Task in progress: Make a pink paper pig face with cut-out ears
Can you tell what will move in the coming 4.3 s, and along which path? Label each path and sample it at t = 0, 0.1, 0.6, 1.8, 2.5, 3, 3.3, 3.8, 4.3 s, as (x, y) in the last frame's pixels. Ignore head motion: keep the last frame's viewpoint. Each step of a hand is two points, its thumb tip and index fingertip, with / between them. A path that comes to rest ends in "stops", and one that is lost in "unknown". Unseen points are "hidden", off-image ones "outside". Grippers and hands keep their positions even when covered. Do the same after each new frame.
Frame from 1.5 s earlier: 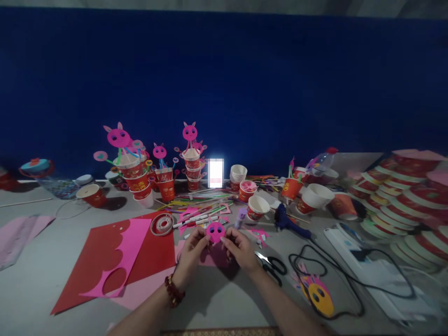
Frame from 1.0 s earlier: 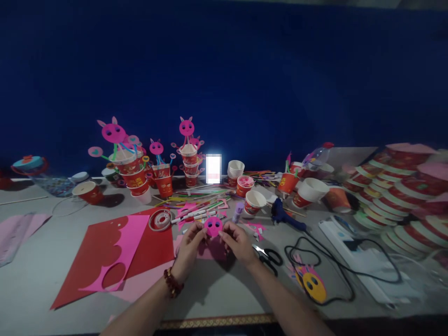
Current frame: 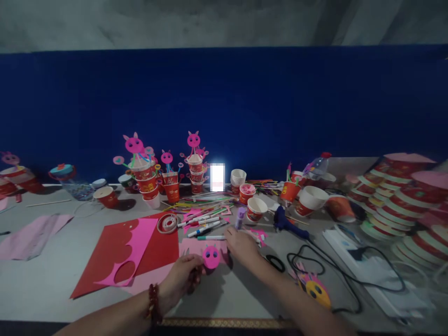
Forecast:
pink paper pig face: (211, 257) (210, 257) (211, 257) (217, 233) (229, 248) (216, 234) (218, 230) (223, 243) hidden
white marker with teal ends: (212, 238) (212, 239) (229, 240) (231, 263) (227, 297) (214, 281) (214, 270) (217, 287) (217, 268)
left hand: (207, 257)/(203, 268) (206, 259)/(201, 271) (206, 259)/(204, 263) (212, 234)/(210, 240) (222, 245)/(220, 250) (206, 232)/(209, 233) (207, 230)/(210, 231) (215, 235)/(214, 242) unknown
right hand: (232, 239)/(227, 239) (232, 238)/(227, 240) (247, 241)/(242, 239) (255, 257)/(250, 257) (217, 278)/(217, 284) (216, 266)/(215, 274) (215, 258)/(216, 265) (211, 275)/(214, 286) (212, 254)/(213, 263)

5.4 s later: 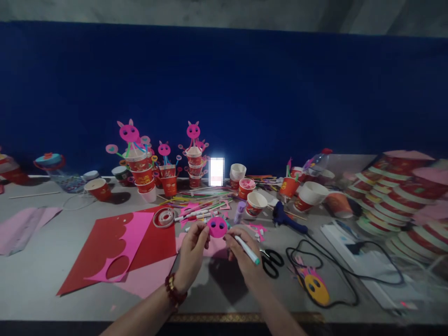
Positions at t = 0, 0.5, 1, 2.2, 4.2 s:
pink paper pig face: (218, 227) (214, 227) (220, 217) (182, 192) (217, 225)
white marker with teal ends: (246, 248) (252, 249) (237, 259) (257, 250) (244, 252)
left hand: (209, 227)/(209, 232) (213, 230)/(214, 238) (215, 222)/(215, 233) (180, 193)/(179, 206) (218, 229)/(220, 236)
right hand: (229, 235)/(227, 236) (233, 231)/(230, 236) (221, 245)/(223, 257) (237, 234)/(238, 248) (230, 243)/(228, 238)

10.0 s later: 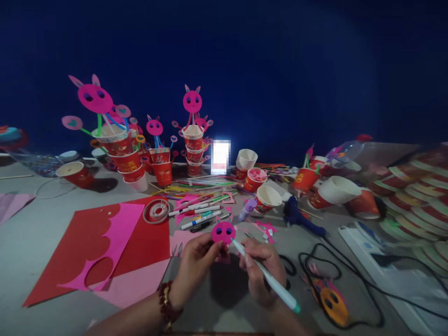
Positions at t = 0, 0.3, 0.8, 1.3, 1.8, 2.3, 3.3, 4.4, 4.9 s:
pink paper pig face: (223, 233) (221, 231) (221, 232) (197, 203) (180, 192) (212, 198) (209, 206) hidden (193, 200)
white marker with teal ends: (266, 275) (266, 253) (255, 254) (252, 250) (243, 244) (251, 246) (249, 252) (232, 259) (223, 232)
left hand: (225, 241)/(227, 249) (224, 239)/(224, 245) (225, 241)/(224, 245) (196, 209)/(195, 217) (182, 201)/(182, 209) (207, 203)/(209, 207) (206, 210)/(205, 221) unknown
right hand: (245, 254)/(243, 254) (250, 236)/(248, 228) (237, 239)/(237, 227) (240, 236)/(236, 233) (235, 235)/(229, 234) (243, 238)/(236, 237) (245, 240)/(236, 244) (227, 246)/(218, 255) (219, 233)/(213, 225)

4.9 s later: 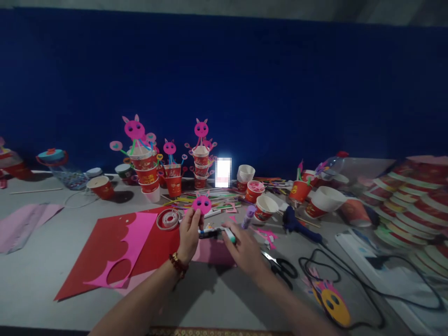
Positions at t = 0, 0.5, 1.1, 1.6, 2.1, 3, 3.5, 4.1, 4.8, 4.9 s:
pink paper pig face: (202, 204) (196, 202) (219, 220) (225, 226) (238, 219) (221, 233) (203, 211) stops
white marker with teal ends: (227, 232) (223, 217) stops
red paper cup with white inside: (266, 208) (266, 208) (266, 208) (266, 208) (266, 208) (266, 208) (266, 208) (266, 208) (281, 209) (283, 221)
left hand: (200, 209)/(201, 218) (195, 207)/(196, 218) (216, 224)/(217, 234) (223, 230)/(224, 238) (216, 219)/(215, 221) (202, 235)/(198, 223) (191, 230)/(191, 234) (188, 230)/(189, 233) (196, 237)/(196, 234) (202, 244)/(202, 231)
right hand: (224, 234)/(219, 228) (221, 230)/(217, 221) (227, 226)/(228, 230) (234, 234)/(234, 240) (246, 226)/(246, 232) (233, 246)/(230, 250) (211, 217)/(210, 217) (262, 214)/(259, 212) (290, 222)/(284, 222) (296, 240)/(287, 236)

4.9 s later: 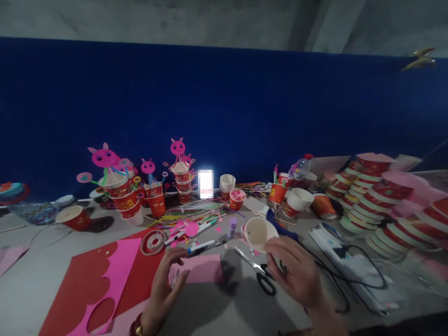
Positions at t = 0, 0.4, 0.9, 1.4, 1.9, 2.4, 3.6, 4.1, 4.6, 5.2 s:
red paper cup with white inside: (259, 233) (219, 274) (169, 282) (181, 283) stops
left hand: (187, 269)/(186, 254) (210, 291)/(210, 254) (170, 295)/(164, 271) (174, 301)/(174, 268) (174, 216)/(180, 215) (194, 209)/(194, 205) (175, 216)/(175, 212) (190, 216)/(190, 217) (181, 208)/(182, 202) (182, 210)/(181, 204)
right hand: (270, 252)/(262, 250) (239, 296)/(223, 287) (219, 290)/(209, 286) (217, 284)/(206, 275) (218, 273)/(212, 276) (219, 273)/(213, 277) (218, 271)/(213, 276) stops

